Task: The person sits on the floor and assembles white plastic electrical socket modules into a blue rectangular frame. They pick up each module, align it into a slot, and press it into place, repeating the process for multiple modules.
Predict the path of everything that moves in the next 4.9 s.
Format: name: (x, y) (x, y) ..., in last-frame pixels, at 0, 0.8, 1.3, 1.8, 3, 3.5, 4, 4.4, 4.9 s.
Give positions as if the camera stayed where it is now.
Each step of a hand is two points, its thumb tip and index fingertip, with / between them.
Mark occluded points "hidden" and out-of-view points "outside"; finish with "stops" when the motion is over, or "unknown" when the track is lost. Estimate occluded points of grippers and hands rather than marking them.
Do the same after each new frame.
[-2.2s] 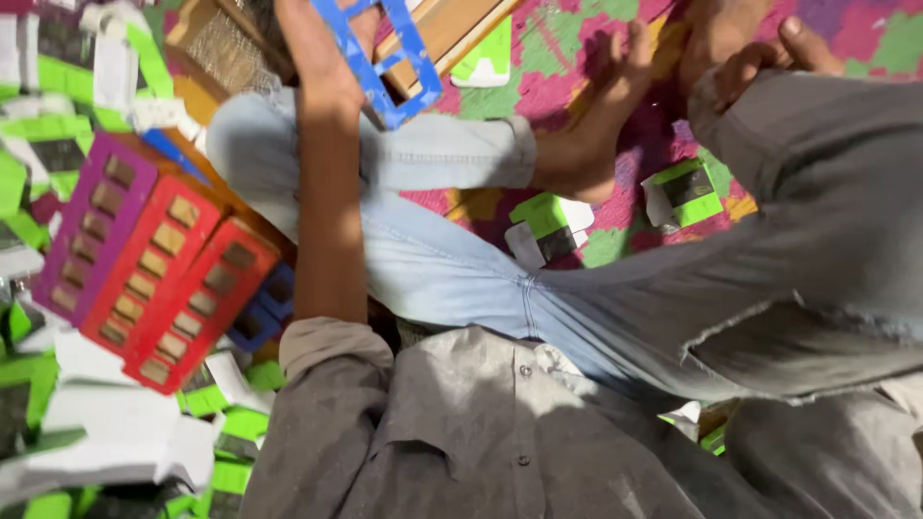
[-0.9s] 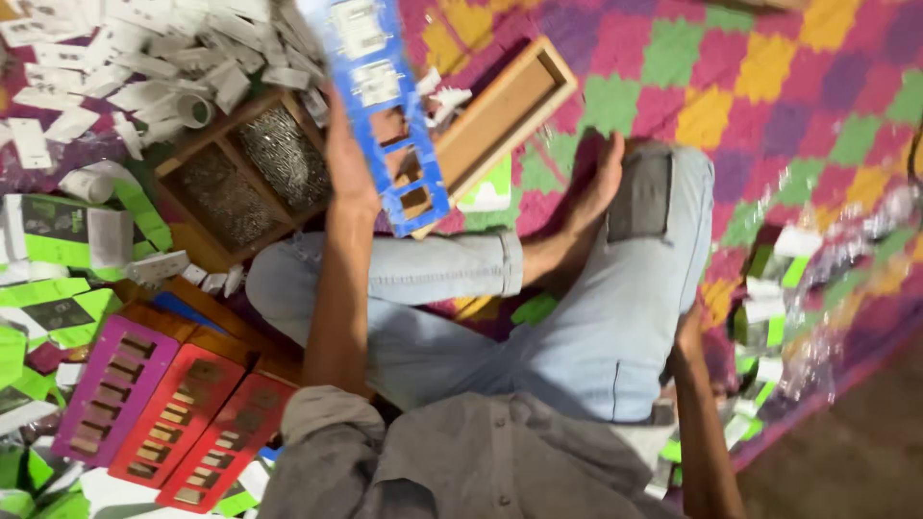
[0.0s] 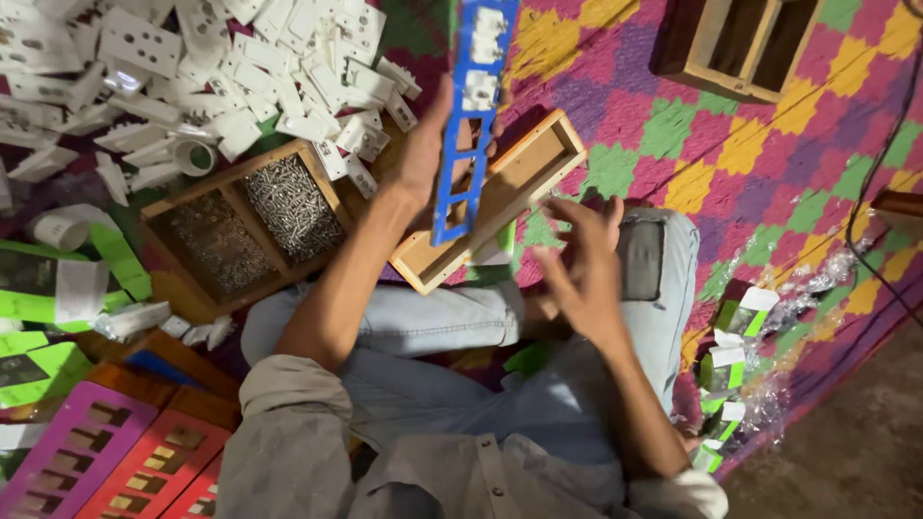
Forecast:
blue rectangular switchboard frame: (477, 101) (491, 122) (529, 140) (532, 133) (529, 126) (516, 129) (524, 118) (522, 130) (524, 140)
white plastic socket module: hidden hidden hidden hidden hidden hidden hidden (579, 135) (561, 145)
left hand: (445, 85)/(497, 91) (489, 126)/(499, 108) (547, 158)/(549, 140) (543, 159)/(552, 144) (533, 134)/(529, 116) (544, 150)/(541, 125) (531, 124)/(529, 112) (520, 147)/(523, 133) (528, 164)/(529, 142)
right hand: (540, 249)/(561, 206) (557, 187)/(570, 149) (548, 156)/(551, 139) unknown

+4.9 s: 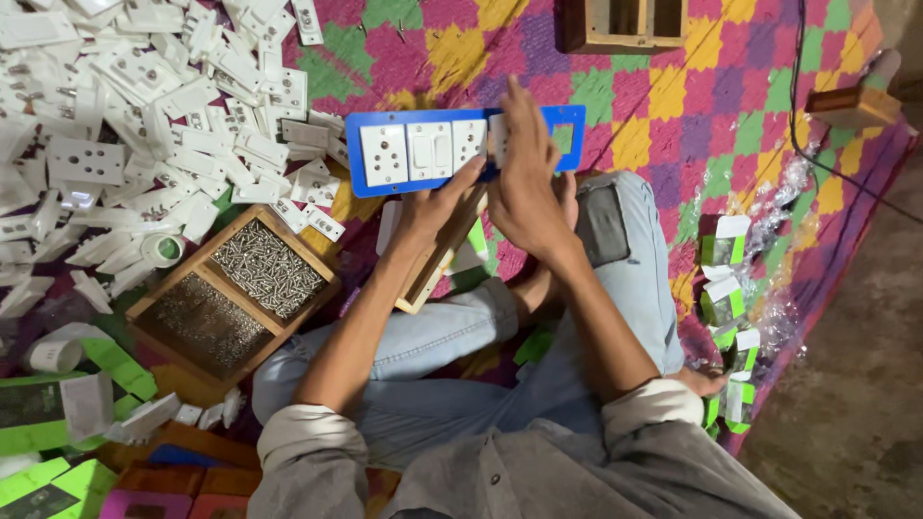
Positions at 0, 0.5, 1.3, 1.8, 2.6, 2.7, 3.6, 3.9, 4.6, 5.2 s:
blue rectangular switchboard frame: (464, 146) (465, 145) (467, 151) (432, 134) (355, 113) (346, 115) (353, 113) (360, 113) stops
white plastic socket module: (498, 140) (503, 154) (506, 162) (481, 156) (402, 140) (396, 143) (402, 140) (406, 141) (412, 142) (418, 140)
left hand: (476, 166)/(471, 147) (472, 166)/(469, 144) (473, 178)/(468, 151) (473, 172)/(467, 151) (404, 140)/(396, 127) (397, 141)/(390, 122) (405, 137)/(398, 100) (406, 140)/(401, 103) (416, 141)/(410, 127) (417, 142)/(417, 108)
right hand: (501, 181)/(505, 97) (514, 169)/(506, 121) (506, 196)/(523, 136) (468, 192)/(492, 117) (395, 8)/outside (394, 29)/(379, 4) (403, 11)/(416, 11) (464, 92)/(463, 87) (436, 123)/(435, 118) (439, 126)/(444, 130)

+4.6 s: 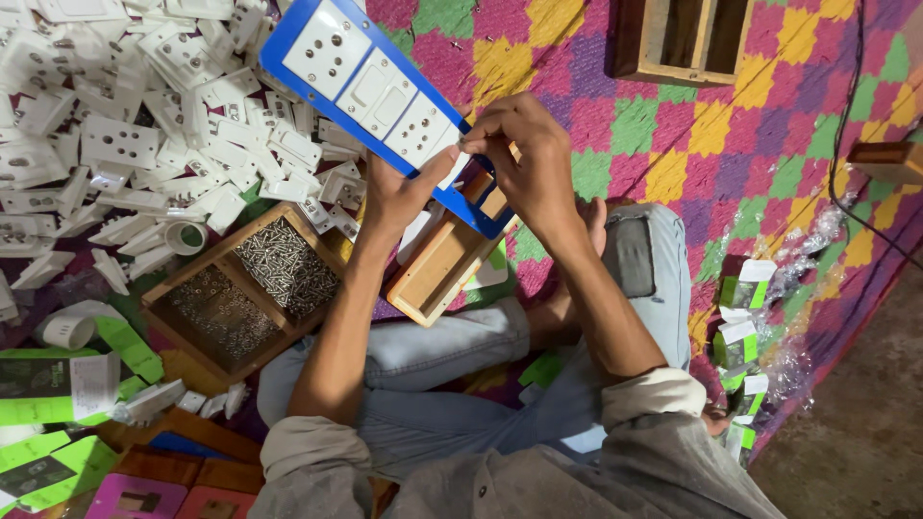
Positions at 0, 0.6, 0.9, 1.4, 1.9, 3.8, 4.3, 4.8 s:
blue rectangular switchboard frame: (404, 115) (403, 117) (455, 115) (500, 179) (362, 82) (349, 116) (369, 109) (393, 116)
white plastic socket module: (447, 154) (454, 154) (495, 142) (528, 188) hidden (333, 84) (358, 78) (390, 89)
left hand: (452, 154)/(446, 139) (453, 156)/(457, 121) (467, 176)/(443, 164) (514, 227)/(538, 167) (387, 138)/(344, 78) (272, 119)/(364, 88) (306, 95)/(380, 69) (337, 90)/(414, 98)
right hand: (475, 139)/(475, 135) (477, 141)/(481, 145) (537, 129)/(532, 135) (562, 167)/(563, 165) (665, 263)/(647, 255) unknown

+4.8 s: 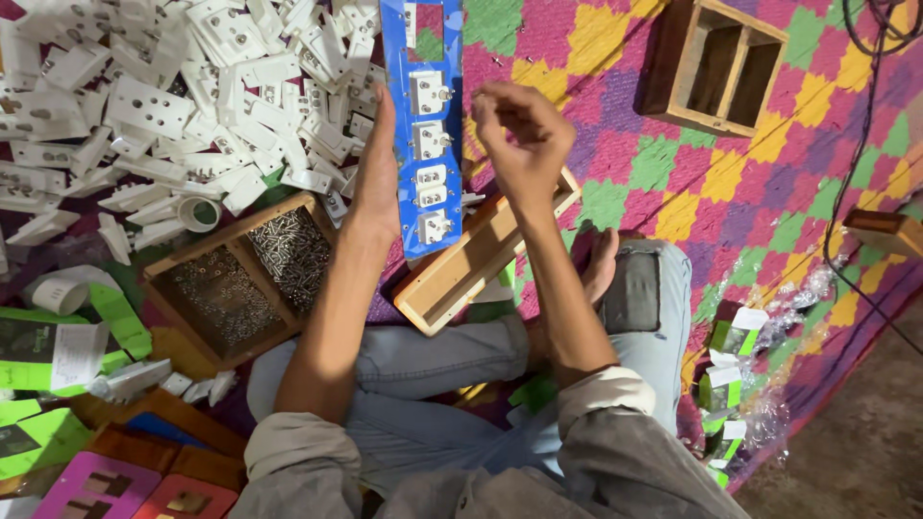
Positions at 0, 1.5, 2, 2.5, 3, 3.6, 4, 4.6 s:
white plastic socket module: (428, 94) (425, 89) (423, 88) (421, 90) (422, 91) (422, 90) (422, 91) (406, 94)
left hand: (377, 87)/(450, 106) (369, 83)/(442, 88) (365, 88)/(442, 90) (360, 88)/(438, 87) (361, 84)/(441, 90) (362, 84)/(444, 90) (362, 86)/(444, 90) (371, 96)/(401, 80)
right hand: (481, 105)/(490, 87) (448, 143)/(452, 102) (449, 146)/(463, 110) (443, 143)/(456, 112) (443, 146)/(456, 95) (444, 145)/(460, 93) (441, 147)/(458, 99) (421, 211)/(436, 139)

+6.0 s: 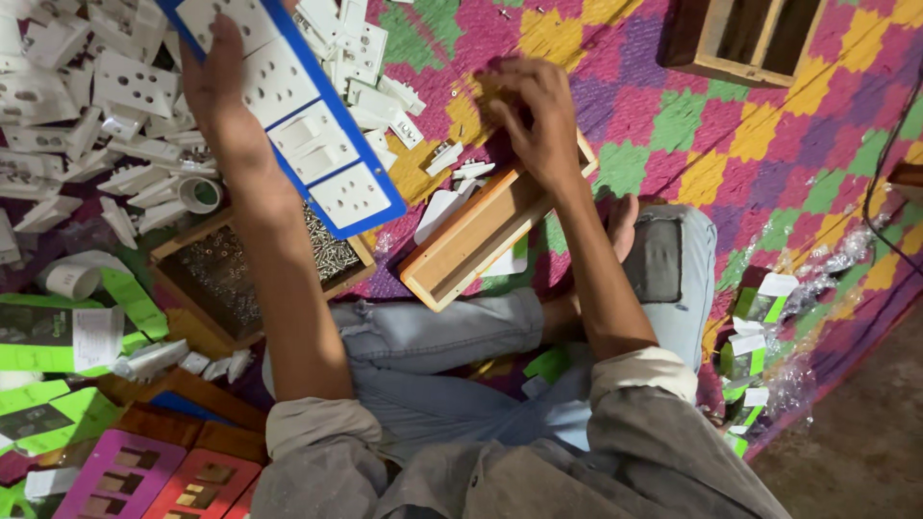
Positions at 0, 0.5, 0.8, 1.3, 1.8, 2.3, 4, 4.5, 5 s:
blue rectangular switchboard frame: (277, 84) (347, 93) (387, 91) (416, 94) (430, 93) (428, 91) outside (283, 7) (322, 2)
white plastic socket module: (231, 22) (325, 39) (372, 47) (417, 64) (435, 73) (428, 65) (325, 32) (305, 41) (340, 42)
left hand: (227, 32)/outside (300, 56)/(303, 54) (370, 48)/(360, 20) (418, 69)/(413, 43) (439, 74)/(435, 48) (437, 74)/(400, 29) (312, 66)/(324, 20) (239, 59)/(318, 10) (281, 58)/(339, 5)
right hand: (493, 105)/(495, 78) (472, 135)/(465, 126) (473, 137)/(467, 115) (472, 86)/(481, 77) (469, 72)/(480, 68) (470, 87)/(462, 83) outside unknown

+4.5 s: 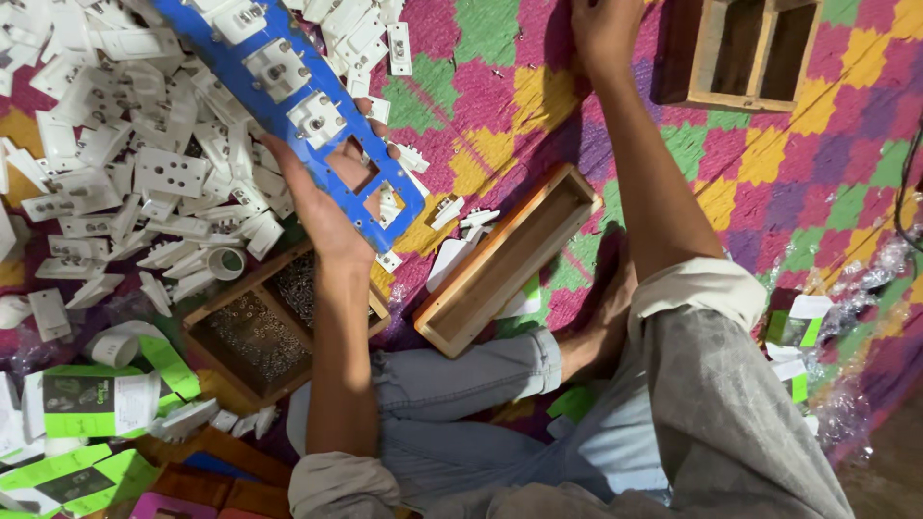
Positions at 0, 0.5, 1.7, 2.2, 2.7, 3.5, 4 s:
blue rectangular switchboard frame: (296, 94) (329, 86) (386, 89) (433, 91) (401, 101) (397, 100) (375, 101)
white plastic socket module: (316, 120) (347, 117) (396, 119) (435, 102) (404, 109) (403, 119) (383, 119)
left hand: (258, 143)/(327, 91) (294, 140)/(345, 84) (346, 124)/(405, 95) (383, 114)/(432, 97) (350, 121)/(415, 97) (346, 122)/(412, 91) (322, 123)/(393, 87)

